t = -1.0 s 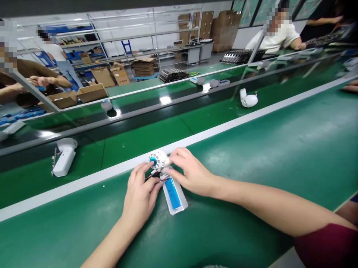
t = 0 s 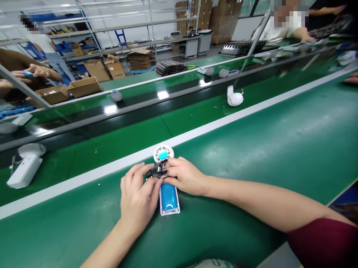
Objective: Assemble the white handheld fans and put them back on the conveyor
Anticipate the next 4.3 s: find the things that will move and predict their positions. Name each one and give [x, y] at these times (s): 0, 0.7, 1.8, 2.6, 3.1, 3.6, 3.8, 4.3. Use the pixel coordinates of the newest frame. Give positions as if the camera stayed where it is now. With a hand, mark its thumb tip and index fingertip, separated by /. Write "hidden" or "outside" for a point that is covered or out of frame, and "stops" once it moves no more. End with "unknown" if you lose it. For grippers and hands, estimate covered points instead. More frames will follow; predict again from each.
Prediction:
white handheld fan with blue battery: [167, 180] [165, 183] [168, 182] [167, 179] [149, 167] [15, 168] stops
white handheld fan with blue battery: [234, 97] [234, 97] [234, 97] [234, 97] [234, 97] [173, 107] [165, 121] [157, 175]
left hand: [158, 182]/[158, 181] [155, 178]/[158, 165] [155, 185]/[160, 170] [159, 184]/[159, 172] [142, 166]/[141, 157] [111, 147]/[97, 134] [127, 145]/[115, 129] [156, 173]/[157, 163]
right hand: [163, 179]/[164, 182] [162, 176]/[169, 182] [162, 178]/[168, 186] [171, 162]/[165, 162] [177, 139]/[175, 130] [169, 121]/[174, 102] [176, 123]/[168, 111] [158, 174]/[157, 141]

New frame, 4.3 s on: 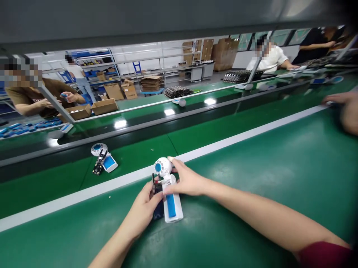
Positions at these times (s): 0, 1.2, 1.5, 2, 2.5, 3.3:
white handheld fan with blue battery: [168, 189] [168, 192] [167, 196] [163, 197] [169, 195] [175, 194]
left hand: [164, 189]/[165, 179] [163, 195]/[162, 193] [157, 195]/[162, 190] [157, 194]/[158, 177] [160, 195]/[164, 180] [159, 198]/[166, 181]
right hand: [166, 190]/[166, 158] [171, 200]/[164, 168] [171, 194]/[166, 181] [164, 192]/[162, 198] [164, 191]/[164, 198] [167, 187]/[165, 196]

